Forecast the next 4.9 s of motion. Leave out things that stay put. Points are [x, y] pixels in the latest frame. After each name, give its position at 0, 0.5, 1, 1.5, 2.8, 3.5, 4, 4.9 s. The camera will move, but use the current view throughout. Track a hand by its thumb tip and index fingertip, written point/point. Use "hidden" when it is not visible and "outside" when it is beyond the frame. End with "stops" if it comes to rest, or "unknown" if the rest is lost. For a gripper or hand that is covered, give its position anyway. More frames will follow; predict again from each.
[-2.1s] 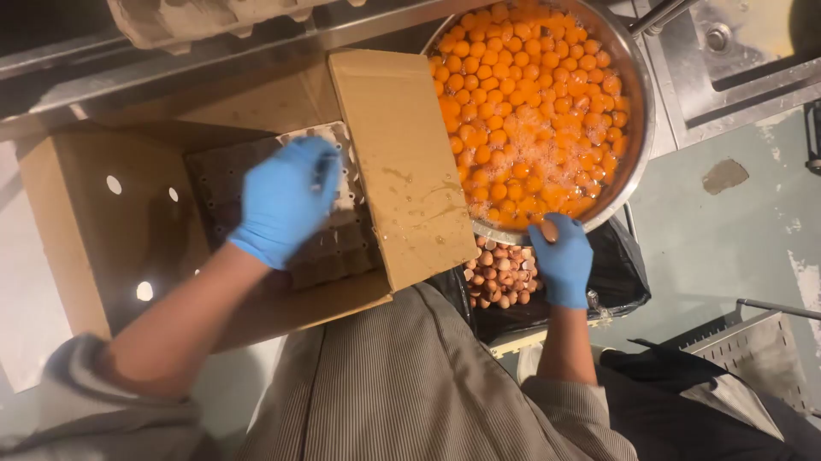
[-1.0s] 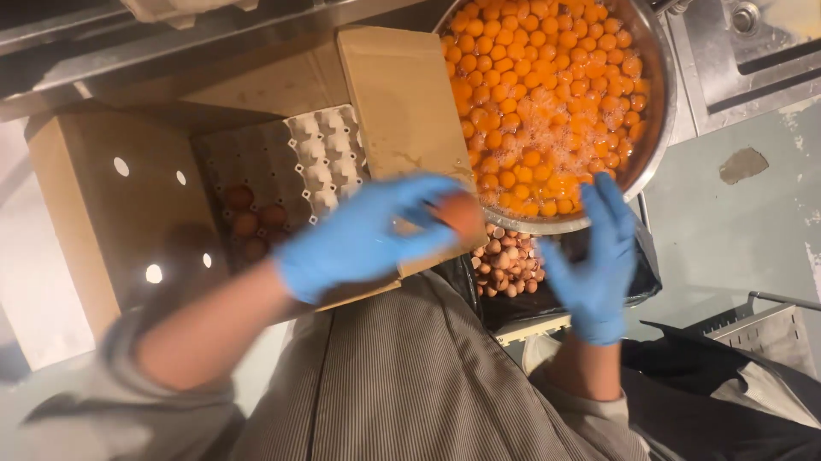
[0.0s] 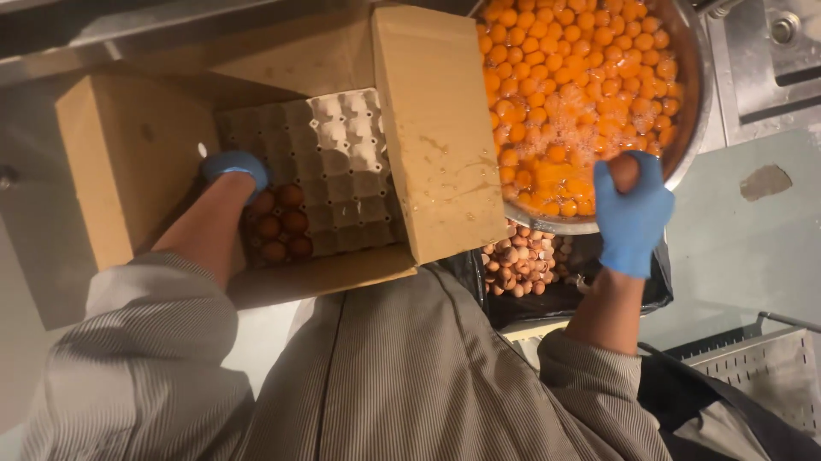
brown egg: [380, 194] [458, 207] [588, 222] [605, 164] hidden hidden hidden hidden
brown egg: [290, 196] [290, 196] hidden hidden [600, 188] hidden hidden hidden
brown egg: [262, 202] [262, 202] hidden hidden [264, 202] [282, 145] [576, 204] [670, 229]
brown egg: [294, 222] [294, 222] [294, 222] [294, 222] [294, 222] [294, 222] [294, 222] [410, 234]
left hand: [252, 180]/[250, 175] [444, 230]/[438, 202] [347, 181]/[326, 167] [307, 202]/[298, 191] [262, 181]/[257, 173] [284, 159]/[257, 137] [482, 193]/[463, 146] [288, 220]/[286, 211]
right hand: [604, 167]/[628, 160] [538, 242]/[595, 192] [570, 217]/[591, 211] [584, 153]/[608, 152] [585, 176]/[607, 171] [597, 245]/[638, 225] [549, 197]/[579, 177] [656, 214]/[677, 212]

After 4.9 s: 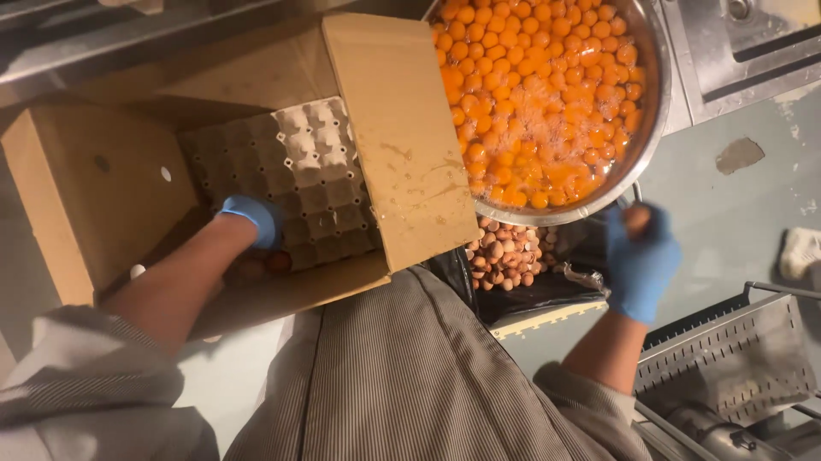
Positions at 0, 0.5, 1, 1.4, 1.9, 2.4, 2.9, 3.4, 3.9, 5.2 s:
brown egg: [379, 246] [500, 253] [589, 193] [630, 168] hidden hidden hidden hidden hidden hidden
brown egg: [246, 245] [246, 245] [315, 231] [374, 220] [454, 204] [570, 209] [616, 159] hidden hidden hidden
brown egg: [277, 261] [277, 261] [277, 261] [277, 261] hidden hidden hidden [464, 227] [566, 212] hidden
brown egg: [253, 268] [253, 268] [253, 268] [253, 268] [253, 268] [253, 268] [253, 268] [253, 268] [253, 268] [525, 220]
left hand: [268, 236]/[266, 227] [491, 265]/[498, 230] [253, 221]/[252, 221] [244, 236]/[244, 229] [451, 229]/[445, 197] [316, 226]/[308, 219] [280, 262]/[276, 254] [450, 250]/[439, 220] [311, 214]/[293, 205] [498, 239]/[479, 212]
right hand: [625, 206]/[645, 202] [463, 266]/[519, 208] [568, 186]/[587, 174] [602, 160]/[625, 150] [530, 223]/[574, 175] [549, 201]/[570, 195] [591, 148]/[615, 144] [528, 236]/[589, 181] [544, 204]/[564, 194] [492, 228]/[516, 195]

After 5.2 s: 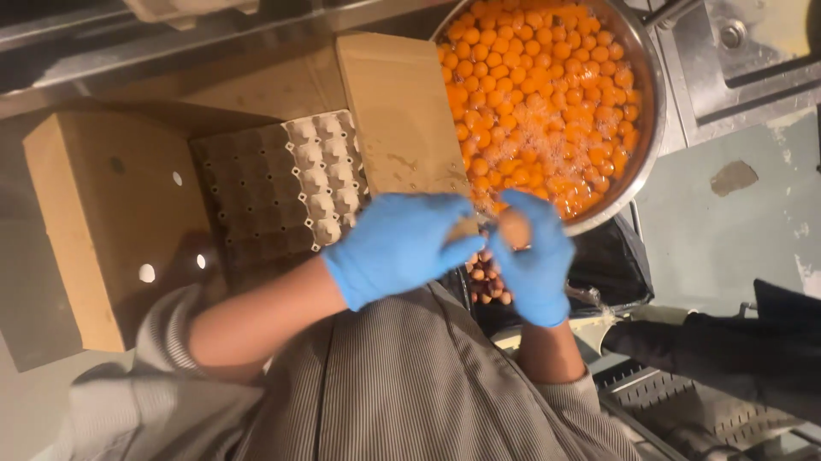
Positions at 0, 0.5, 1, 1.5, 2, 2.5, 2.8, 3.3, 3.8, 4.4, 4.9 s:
open cardboard box: [254, 186] [254, 186] [254, 186] [254, 186] [254, 186] [254, 186] [254, 186] [258, 162] outside [103, 238] [211, 200]
gray pulp egg tray: [285, 199] [285, 199] [289, 196] [279, 195] [262, 199] [160, 269] [201, 229] outside outside outside outside
brown egg: [513, 229] [559, 202] [593, 172] hidden hidden hidden hidden hidden hidden hidden hidden
left hand: [479, 246]/[463, 221] [308, 245]/[331, 212] [313, 258]/[342, 229] [317, 238]/[318, 236] [284, 220]/[293, 211] [179, 297]/[222, 265] outside [172, 335]/[157, 291] outside [97, 357]/outside [225, 313]/[218, 248]
right hand: [477, 236]/[499, 204] [539, 196]/[563, 184] [564, 160]/[588, 157] [560, 238]/[590, 220] [356, 266]/[353, 208] [306, 226]/[282, 108] [299, 208]/[255, 158] [422, 171]/[384, 120] unknown

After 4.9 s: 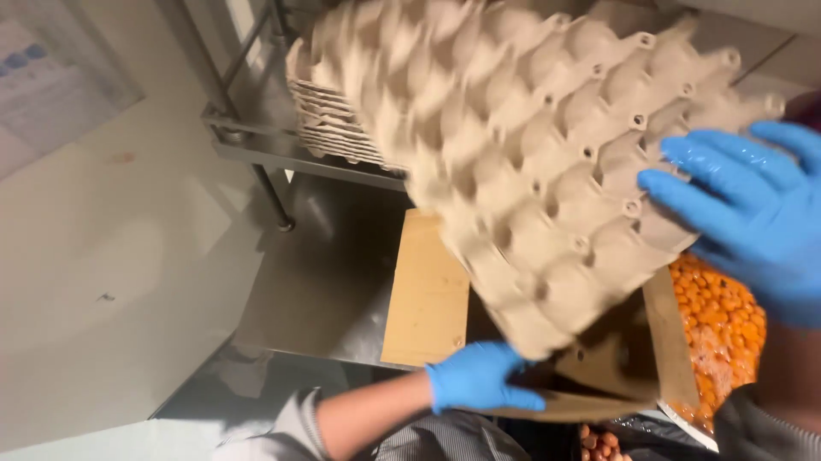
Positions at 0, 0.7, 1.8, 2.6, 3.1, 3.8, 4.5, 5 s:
open cardboard box: [539, 320] [536, 316] [423, 260] [435, 243] stops
gray pulp egg tray: [539, 154] [536, 80] hidden [538, 58] stops
pulp tray of brown eggs: [713, 155] [713, 155] [713, 155] [713, 155] outside [803, 208] outside outside
left hand: [529, 396]/[536, 351] [556, 270]/[533, 200] [385, 297]/[372, 297] [688, 298]/[682, 248] [820, 197]/[772, 180] [783, 179]/[738, 160] [795, 157]/[787, 144] outside
right hand: [670, 208]/[640, 176] [599, 181]/[596, 126] unknown

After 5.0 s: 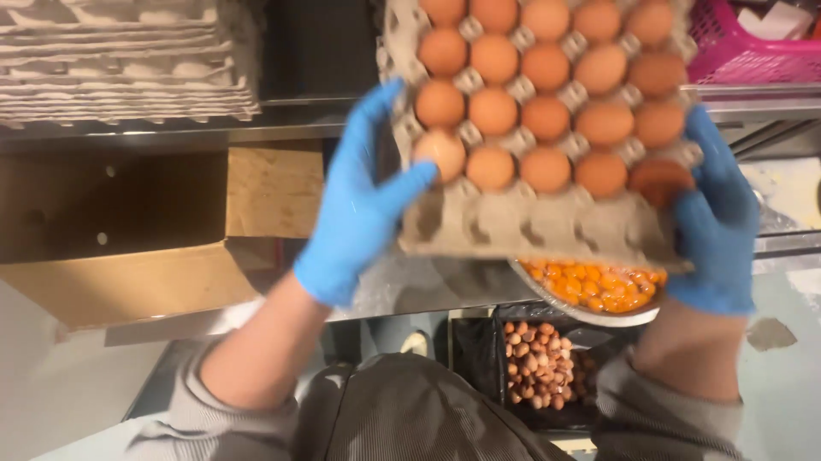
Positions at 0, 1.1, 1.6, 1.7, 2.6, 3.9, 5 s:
pulp tray of brown eggs: [545, 115] [457, 371] [485, 382] stops
brown egg: [661, 183] [661, 183] [524, 407] [533, 414] [663, 415] hidden hidden
brown egg: [600, 173] [600, 173] [600, 173] [600, 173] [517, 408] [637, 400] hidden
brown egg: [658, 122] [658, 122] [658, 122] [658, 122] [658, 122] [488, 371] [651, 442]
brown egg: [655, 72] [655, 72] [655, 72] [655, 72] [655, 72] [655, 72] [483, 354]
left hand: [434, 168]/[398, 79] [396, 400]/[384, 366] [405, 393]/[397, 363] [427, 395]/[426, 368] [447, 397]/[454, 375] [463, 375]/[463, 350] [472, 354]/[468, 330]
right hand: [684, 198]/[699, 135] [491, 401]/[496, 368] [484, 393]/[491, 370] [486, 398]/[496, 376] [628, 398]/[649, 390] [616, 388]/[633, 384] [618, 421]/[637, 416]

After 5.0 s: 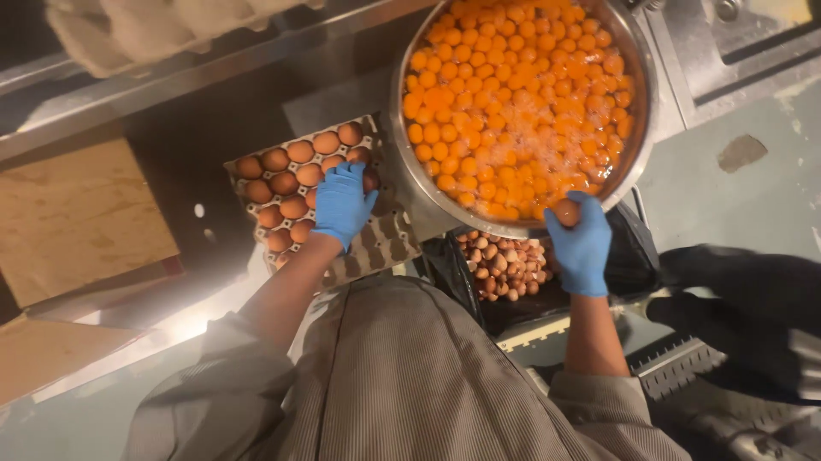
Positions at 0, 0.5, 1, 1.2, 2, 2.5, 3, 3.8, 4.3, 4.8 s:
brown egg: [368, 181] [361, 173] [519, 218] [555, 218] hidden hidden hidden hidden hidden hidden
brown egg: [358, 156] [358, 156] [358, 156] [369, 161] [419, 180] [556, 224] [589, 187] hidden hidden hidden
brown egg: [350, 133] [350, 133] [350, 133] [350, 133] [350, 133] [347, 141] [339, 141] [564, 239] [616, 204] hidden
brown egg: [356, 214] [356, 214] [356, 214] [356, 214] [356, 214] [356, 214] [356, 214] [360, 219] [362, 222] [506, 251]
left hand: [381, 187]/[368, 161] [367, 185]/[353, 170] [488, 223]/[475, 194] [394, 165]/[380, 147] [425, 198]/[416, 163] [365, 148]/[349, 123] [344, 150]/[337, 137] [382, 236]/[367, 214] [365, 233]/[357, 211] [496, 255]/[485, 220]
right hand: [549, 205]/[569, 193] [590, 176]/[609, 175] [500, 227]/[512, 196] [537, 217]/[554, 199] [548, 235]/[583, 193] [537, 217]/[557, 206] [562, 179]/[584, 176] [543, 232]/[562, 218] [596, 196]/[608, 189] [493, 253]/[516, 214]

